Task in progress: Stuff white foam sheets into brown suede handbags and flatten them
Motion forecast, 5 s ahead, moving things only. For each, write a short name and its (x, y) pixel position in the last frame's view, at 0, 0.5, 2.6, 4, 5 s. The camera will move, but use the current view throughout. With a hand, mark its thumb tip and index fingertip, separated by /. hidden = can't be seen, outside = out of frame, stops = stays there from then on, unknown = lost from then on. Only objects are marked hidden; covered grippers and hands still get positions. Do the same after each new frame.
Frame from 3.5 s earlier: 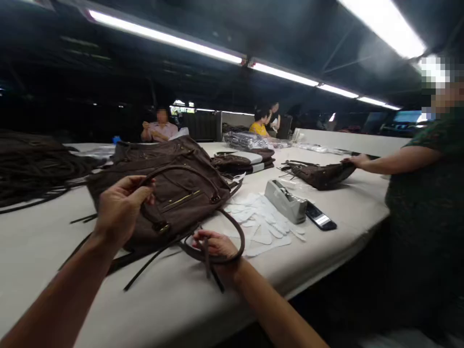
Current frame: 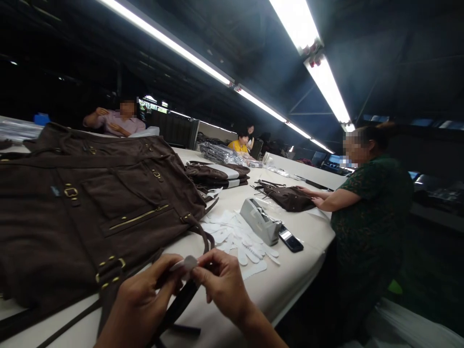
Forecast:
brown suede handbag: (94, 213) (92, 214) (90, 214) (104, 219) (91, 215)
white serrated strip: (185, 263) (185, 274) hidden (194, 296) (205, 268)
white serrated strip: hidden hidden (224, 234) (255, 281) (255, 281)
left hand: (188, 271)/(187, 266) (191, 268)/(190, 276) unknown
right hand: (189, 269)/(195, 270) (185, 276)/(195, 278) (233, 218)/(233, 222) (192, 289)/(196, 296) (207, 284)/(196, 273)

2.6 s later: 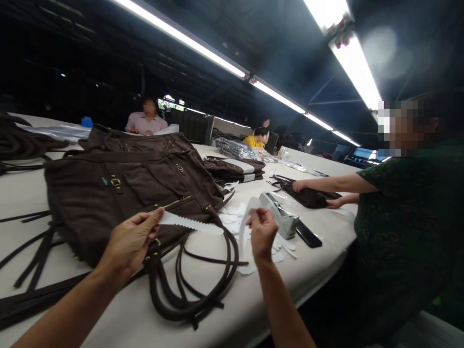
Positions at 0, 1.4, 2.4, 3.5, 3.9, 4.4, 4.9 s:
brown suede handbag: (134, 198) (147, 202) (137, 198) stops
white serrated strip: hidden (218, 273) (228, 249) (215, 251) (218, 252) (218, 255) (218, 260)
white serrated strip: (245, 220) (277, 263) stops
right hand: (251, 208)/(251, 212) (217, 266)/(220, 273) (230, 262)/(220, 253) (211, 250)/(213, 255) (210, 254)/(215, 260) (213, 250)/(217, 261) (215, 256)/(216, 265)

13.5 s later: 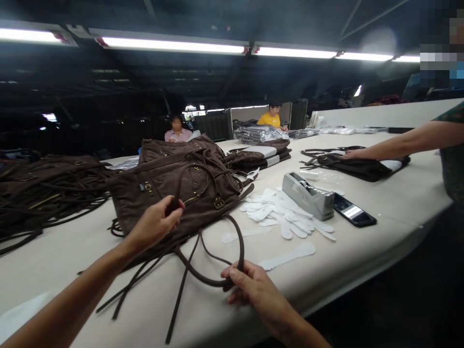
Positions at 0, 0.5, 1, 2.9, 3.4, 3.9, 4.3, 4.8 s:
brown suede handbag: (174, 198) (172, 197) (164, 198) (164, 200) (169, 200) (164, 201) (165, 201) (168, 201)
white serrated strip: (246, 233) (246, 233) (239, 232) (213, 244) (214, 246) (220, 254) (224, 260) (224, 260)
left hand: (183, 211)/(182, 210) (229, 286)/(235, 257) (218, 225)/(220, 223) (218, 263)/(219, 253) (216, 250)/(213, 245) (218, 270)/(222, 257) (220, 276)/(227, 262) (222, 267)/(226, 257)
right hand: (228, 267)/(224, 277) (226, 273)/(222, 270) (250, 234)/(251, 228) (213, 256)/(218, 253) (212, 257)/(224, 253) (214, 262)/(220, 248) (217, 264)/(221, 262) (224, 258)/(226, 261)

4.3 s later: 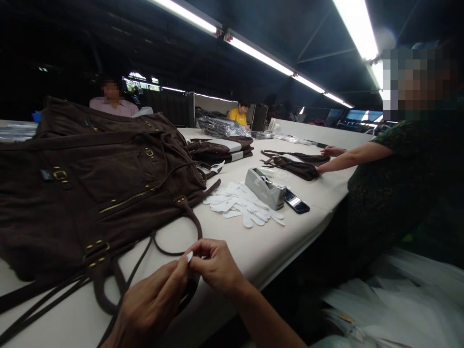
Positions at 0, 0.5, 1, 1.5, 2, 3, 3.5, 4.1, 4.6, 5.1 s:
brown suede handbag: (102, 191) (104, 192) (123, 195) (110, 191) (108, 194) (101, 192) (123, 190) (110, 194) (121, 194) (130, 196)
white serrated strip: (189, 257) (188, 257) (191, 256) (187, 256) (186, 254) (181, 263) (183, 265) (183, 266) (194, 278) (180, 272)
left hand: (180, 277)/(192, 260) (182, 266)/(188, 255) (185, 264)/(190, 254) (181, 272)/(188, 259) (182, 256)/(188, 249) (178, 264)/(184, 258) (175, 274)/(180, 271) (181, 261)/(178, 261) (190, 274)/(196, 269) (169, 252)/(167, 248)
right hand: (178, 264)/(183, 261) (185, 256)/(187, 260) (185, 261)/(184, 253) (185, 261)/(188, 259) (189, 251)/(190, 252) (192, 256)/(185, 264) (187, 271)/(188, 263) (196, 263)/(187, 274) (198, 276)/(198, 285) (193, 278)/(191, 310)

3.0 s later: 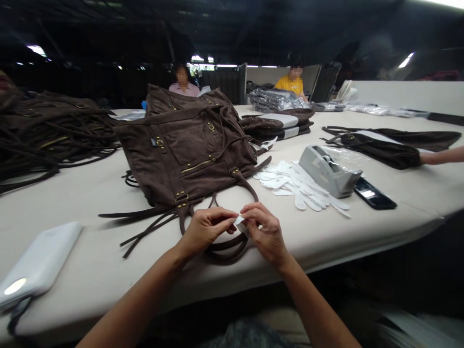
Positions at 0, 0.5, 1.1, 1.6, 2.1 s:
brown suede handbag: (187, 153) (198, 154) (192, 156) (200, 155) (209, 155)
white serrated strip: (240, 221) (241, 224) (241, 224) (251, 236) (242, 227)
left hand: (238, 221)/(241, 218) (234, 229)/(237, 228) (239, 220)/(236, 220) (248, 232)/(253, 230) (237, 207)/(234, 204)
right hand: (249, 218)/(243, 223) (243, 229)/(243, 223) (252, 225)/(244, 231) (255, 236)/(253, 243) (253, 236)/(249, 259)

